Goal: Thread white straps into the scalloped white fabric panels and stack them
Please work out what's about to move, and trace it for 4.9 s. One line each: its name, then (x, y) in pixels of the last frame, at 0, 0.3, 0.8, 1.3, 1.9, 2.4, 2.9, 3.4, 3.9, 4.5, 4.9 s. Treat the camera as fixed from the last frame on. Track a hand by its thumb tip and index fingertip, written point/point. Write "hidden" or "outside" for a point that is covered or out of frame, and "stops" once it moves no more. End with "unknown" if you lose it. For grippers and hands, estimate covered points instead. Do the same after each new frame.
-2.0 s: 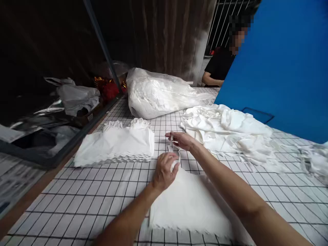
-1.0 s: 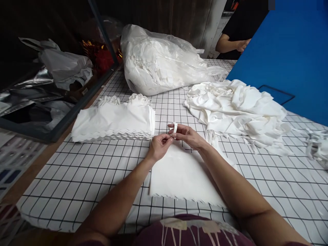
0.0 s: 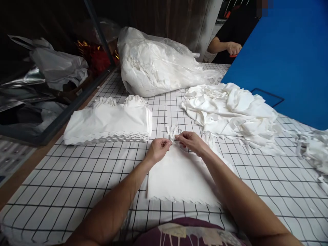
white scalloped fabric panel with straps: (184, 175) (185, 175) (187, 175) (189, 177) (189, 177) (189, 177) (186, 176) (192, 173) (189, 176) stops
white scalloped fabric panel with straps: hidden hidden hidden hidden hidden hidden hidden hidden hidden (258, 132) outside
left hand: (173, 142)/(173, 146) (173, 141)/(173, 145) (175, 151)/(173, 152) (173, 163)/(170, 161) (173, 162)/(170, 161) (174, 160)/(167, 161) (175, 161)/(167, 160) (175, 154)/(174, 145) (173, 174)/(183, 160) (236, 149)/(231, 129) outside/(320, 165)
right hand: (175, 135)/(180, 141) (172, 141)/(177, 145) (175, 144)/(178, 148) (176, 156)/(179, 160) (177, 157)/(179, 161) (173, 156)/(176, 160) (169, 137)/(174, 142) (184, 133)/(187, 126) (219, 168)/(216, 152) (279, 121)/(272, 126) unknown

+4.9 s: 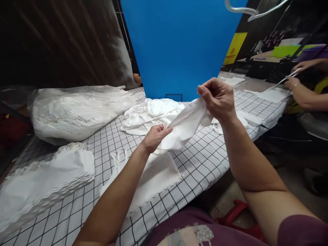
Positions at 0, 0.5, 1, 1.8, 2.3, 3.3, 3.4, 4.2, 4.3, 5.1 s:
white scalloped fabric panel with straps: (183, 125) (187, 163) (204, 196) (148, 198) (149, 191) (155, 193) (157, 192) (165, 185) stops
left hand: (175, 128)/(175, 130) (179, 154)/(178, 154) (132, 178)/(142, 182) (102, 210)/(107, 208) (116, 191)/(116, 192) (130, 184)/(130, 181) (136, 183)/(135, 180) (145, 192)/(138, 183) (154, 204)/(145, 191) (138, 193)/(140, 190)
right hand: (197, 87)/(198, 95) (209, 155)/(216, 157) (261, 161)/(248, 156) (167, 159)/(171, 159) (180, 190)/(176, 179) (194, 178)/(194, 179) (193, 182)/(194, 183) (194, 183)/(194, 179) (193, 184)/(192, 178) (184, 191)/(188, 181)

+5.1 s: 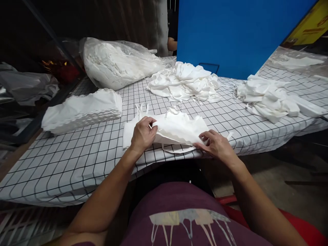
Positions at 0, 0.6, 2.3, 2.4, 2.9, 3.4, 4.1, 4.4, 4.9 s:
white scalloped fabric panel with straps: (178, 130) (183, 131) (151, 97) (154, 113) (158, 123) (160, 127) (160, 126) (156, 128) (156, 129)
left hand: (155, 126)/(157, 126) (152, 134)/(153, 131) (118, 95)/(120, 95) (126, 113)/(128, 113) (131, 134)/(130, 134) (130, 130)/(127, 137) (127, 131)/(122, 135) (128, 132)/(123, 135) (128, 132)/(125, 132)
right hand: (195, 143)/(200, 139) (215, 127)/(214, 132) unknown

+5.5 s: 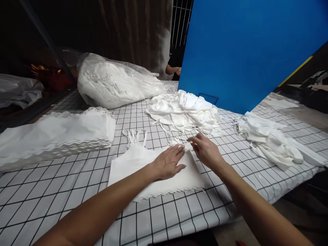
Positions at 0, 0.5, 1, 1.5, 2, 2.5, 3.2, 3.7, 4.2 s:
left hand: (187, 167)/(186, 151) (188, 169)/(186, 152) (187, 167)/(187, 150) (185, 166)/(188, 146) (186, 167)/(187, 146) (186, 164)/(187, 141) (184, 164)/(187, 141) (183, 163)/(183, 140) (178, 154)/(179, 148)
right hand: (192, 144)/(187, 142) (174, 132)/(172, 132) (206, 182)/(211, 183) (180, 157)/(191, 163) (220, 188)/(214, 196) (202, 159)/(197, 164) (222, 181)/(216, 187) (215, 167)/(213, 170) (183, 129)/(185, 130)

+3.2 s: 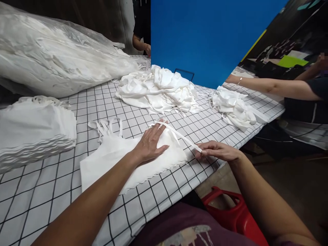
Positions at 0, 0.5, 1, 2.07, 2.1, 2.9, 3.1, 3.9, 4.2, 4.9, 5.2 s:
left hand: (167, 145)/(167, 123) (166, 144)/(163, 122) (160, 138)/(160, 131) (153, 135)/(146, 142) (152, 135)/(146, 142) (152, 142)/(148, 142) (153, 141)/(148, 143) stops
right hand: (202, 152)/(197, 159) (195, 142)/(193, 145) (161, 110)/(163, 111) (151, 132)/(151, 133) (151, 131)/(153, 133) (153, 133)/(153, 134) (153, 136)/(154, 137) (152, 139)/(153, 141) stops

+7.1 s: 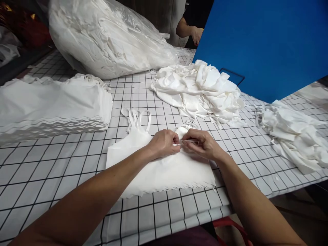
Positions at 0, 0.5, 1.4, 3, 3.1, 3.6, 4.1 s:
left hand: (179, 147)/(176, 149) (177, 147)/(173, 148) (177, 148)/(175, 150) (181, 149)/(177, 149) (181, 149)/(177, 149) (182, 150)/(178, 140) (190, 153)/(188, 135)
right hand: (186, 143)/(184, 144) (181, 144)/(180, 145) (181, 144)/(183, 146) (186, 141)/(182, 143) (189, 137)/(184, 139) (181, 107)/(187, 105) (182, 114)/(185, 111)

